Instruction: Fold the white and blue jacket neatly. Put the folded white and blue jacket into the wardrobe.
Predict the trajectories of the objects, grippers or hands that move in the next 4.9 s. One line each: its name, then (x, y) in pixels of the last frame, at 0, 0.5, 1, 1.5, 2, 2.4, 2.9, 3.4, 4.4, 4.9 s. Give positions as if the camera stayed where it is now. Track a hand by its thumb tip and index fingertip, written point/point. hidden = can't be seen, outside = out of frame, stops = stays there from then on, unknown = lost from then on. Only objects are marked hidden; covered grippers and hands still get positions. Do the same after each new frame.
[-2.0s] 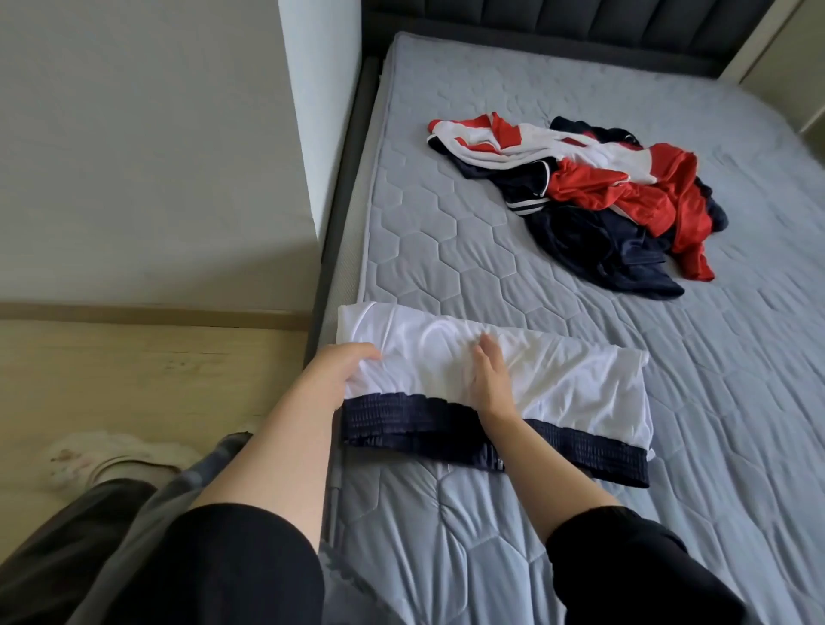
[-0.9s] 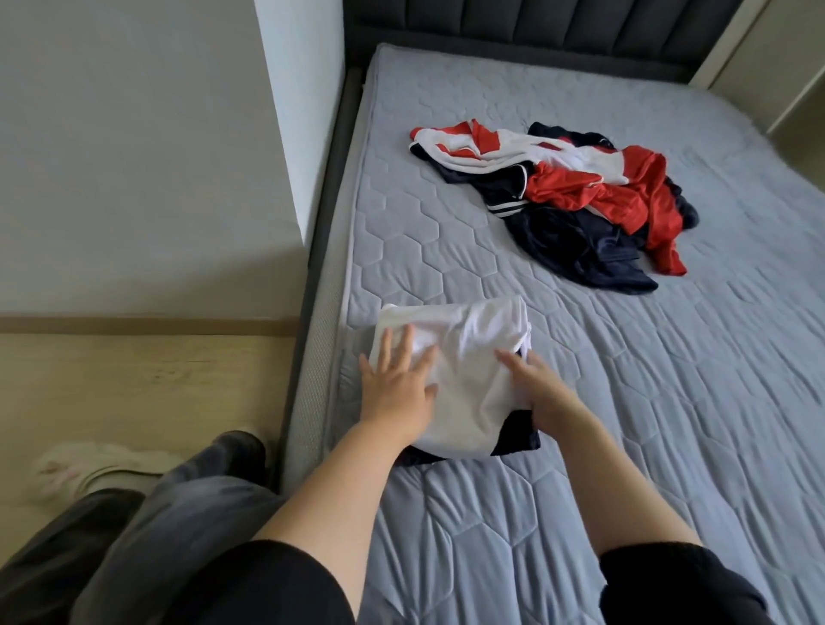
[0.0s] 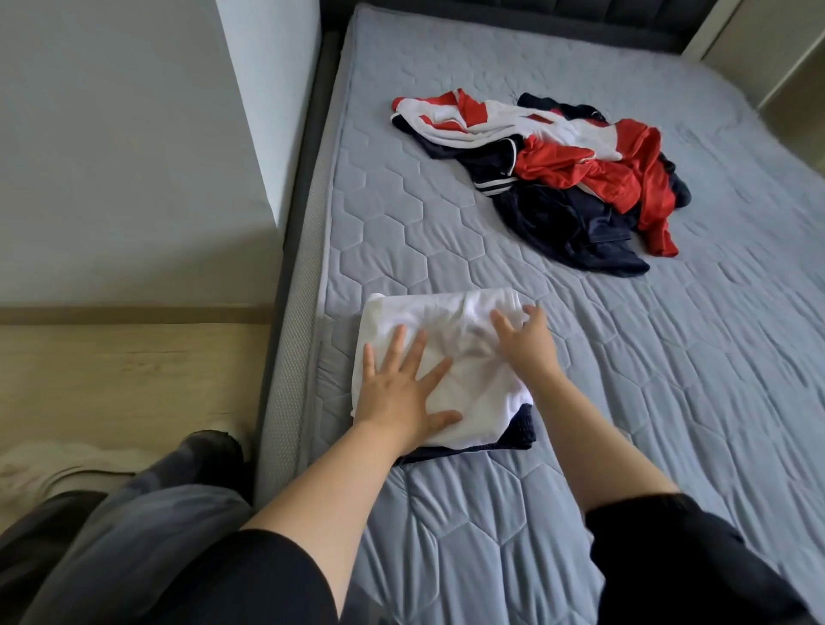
white and blue jacket: (449, 371) (444, 374) (444, 379) (445, 376) (446, 380) (445, 384) (446, 377) (423, 328) outside hidden
left hand: (459, 406)/(450, 350) (440, 364)/(432, 320) (427, 365)/(423, 326) (413, 356)/(388, 350) (406, 361)/(378, 349) (409, 358)/(383, 351) (417, 383)/(405, 357) (420, 314)/(400, 287) unknown
right hand: (494, 311)/(516, 308) (513, 312)/(514, 321) (473, 344)/(488, 319) (470, 319)/(479, 282) (493, 324)/(515, 300) (498, 370)/(517, 347) (500, 368)/(518, 351) (478, 318)/(495, 276) outside unknown

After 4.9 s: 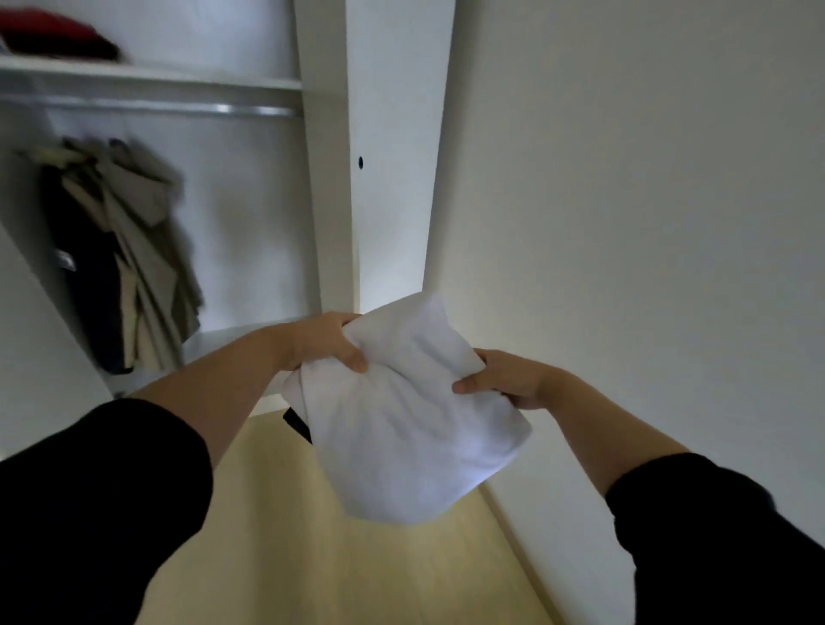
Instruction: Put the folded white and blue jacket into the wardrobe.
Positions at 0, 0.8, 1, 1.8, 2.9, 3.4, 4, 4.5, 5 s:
white and blue jacket: (406, 412) (269, 224) (221, 185) outside (11, 42) (3, 33) outside outside hidden
left hand: (364, 375)/(382, 343) (231, 225)/(257, 184) (182, 178)/(189, 165) outside outside outside (63, 43)/(50, 7) (239, 64)/(241, 19) (549, 283)/(591, 222)
right hand: (449, 394)/(437, 371) (264, 187)/(266, 183) (229, 160)/(229, 157) outside (22, 49)/(32, 50) (33, 43)/(39, 48) (96, 40)/(107, 20) (269, 64)/(285, 27) (602, 317)/(678, 268)

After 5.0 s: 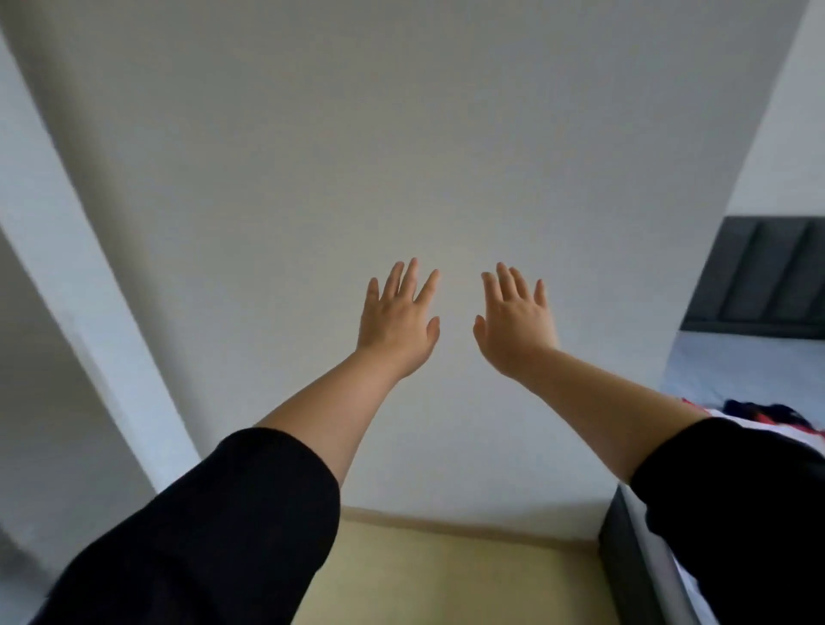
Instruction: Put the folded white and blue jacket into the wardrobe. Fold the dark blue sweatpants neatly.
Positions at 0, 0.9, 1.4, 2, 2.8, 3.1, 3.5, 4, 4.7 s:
dark blue sweatpants with white stripes: hidden (735, 463) (735, 463) (735, 463) (735, 463) (735, 463) (731, 467) (736, 491) (752, 520)
left hand: (438, 312)/(432, 265) (682, 343)/(698, 321) (689, 413)/(706, 397) (690, 481)/(698, 462) (703, 528)/(690, 498) (702, 528)/(690, 499) (702, 529)/(690, 500) (704, 533)/(693, 506) (721, 533)/(728, 534)
right hand: (477, 312)/(488, 268) (737, 350)/(743, 323) (733, 431)/(738, 410) (737, 508)/(741, 488) (743, 498)/(746, 475) (754, 485)/(748, 467) (737, 502)/(731, 496) (741, 545)/(734, 540) (756, 547)/(764, 543)

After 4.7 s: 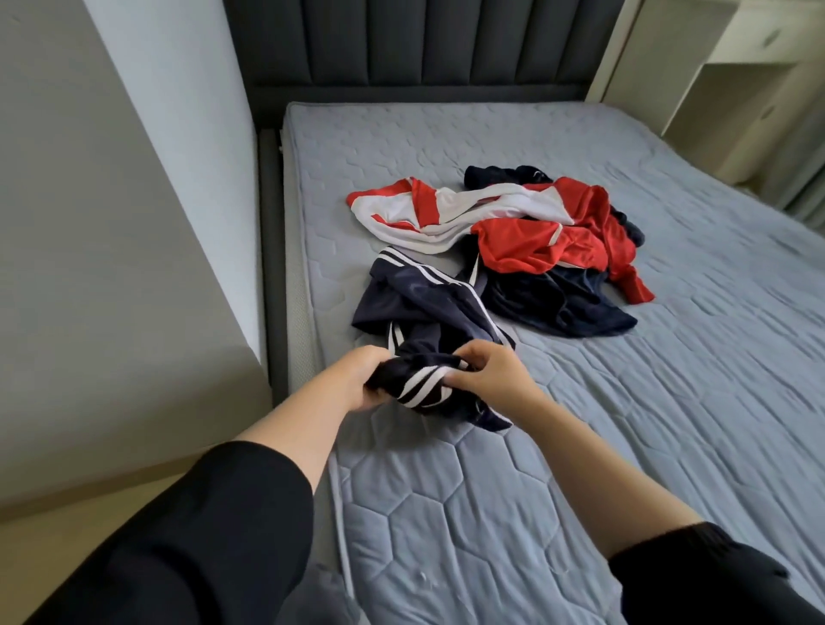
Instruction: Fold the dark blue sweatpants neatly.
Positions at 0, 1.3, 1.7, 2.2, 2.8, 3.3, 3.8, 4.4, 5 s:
dark blue sweatpants with white stripes: (428, 329) (422, 333) (424, 323) (255, 271) outside hidden hidden hidden outside
left hand: (394, 367)/(398, 366) (435, 392)/(435, 396) (431, 222)/(448, 216) outside/(121, 21) unknown
right hand: (439, 376)/(449, 365) (505, 421)/(465, 374) (459, 288)/(464, 301) (182, 99)/(167, 103) unknown

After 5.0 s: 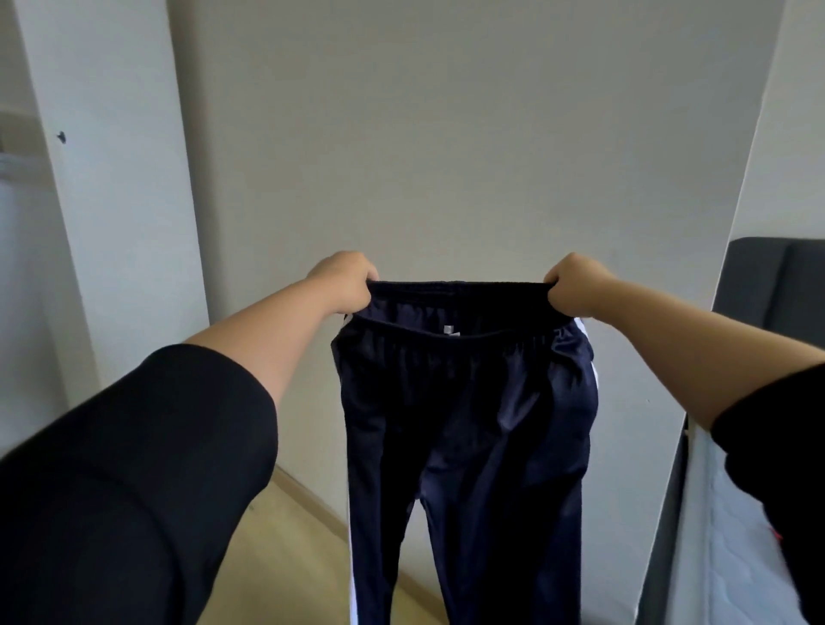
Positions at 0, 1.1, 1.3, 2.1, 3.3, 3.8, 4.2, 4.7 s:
dark blue sweatpants with white stripes: (470, 451) (443, 450) (435, 428) (432, 458) (448, 482) (441, 483) (477, 478) (488, 483)
left hand: (350, 293)/(367, 302) (378, 301)/(376, 298) (369, 291)/(371, 284) (432, 293)/(440, 282) (437, 339)/(439, 333) (430, 346)/(440, 337) (449, 354)/(460, 309) (448, 361)/(439, 356)
right hand: (567, 295)/(550, 306) (512, 312)/(509, 308) (514, 297)/(499, 287) (445, 335)/(436, 326) (476, 326)/(468, 327) (488, 343)/(471, 338) (518, 316)/(503, 321) (526, 331)/(511, 311)

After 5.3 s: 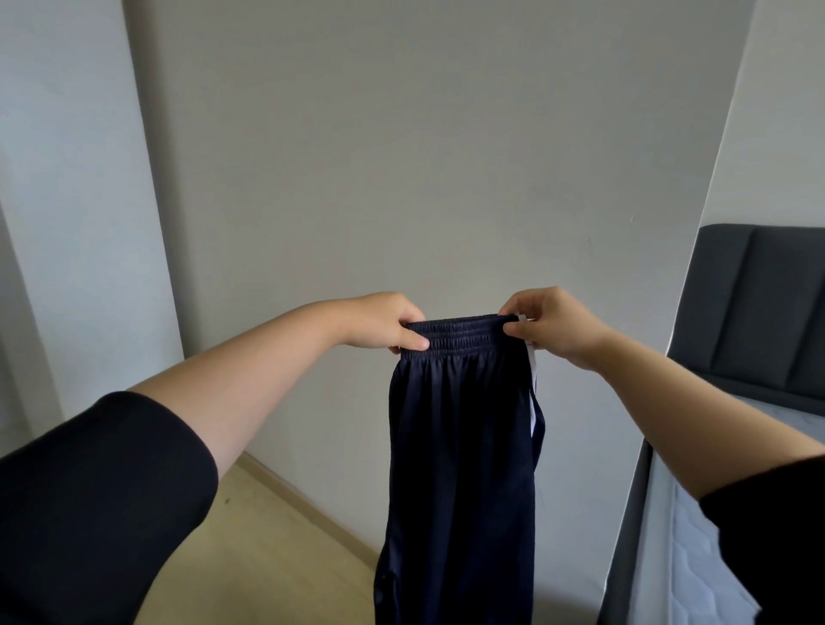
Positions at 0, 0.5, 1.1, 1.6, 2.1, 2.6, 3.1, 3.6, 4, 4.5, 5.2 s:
dark blue sweatpants with white stripes: (462, 483) (448, 482) (445, 467) (634, 437) outside outside outside outside outside outside outside
left hand: (421, 345)/(411, 350) (452, 342)/(441, 342) (471, 279)/(455, 293) (586, 195)/(569, 222) outside outside (643, 567)/(619, 567) outside/(551, 585) outside outside outside
right hand: (505, 329)/(500, 329) (475, 328)/(469, 322) (483, 351)/(462, 367) (679, 261)/(684, 314) unknown

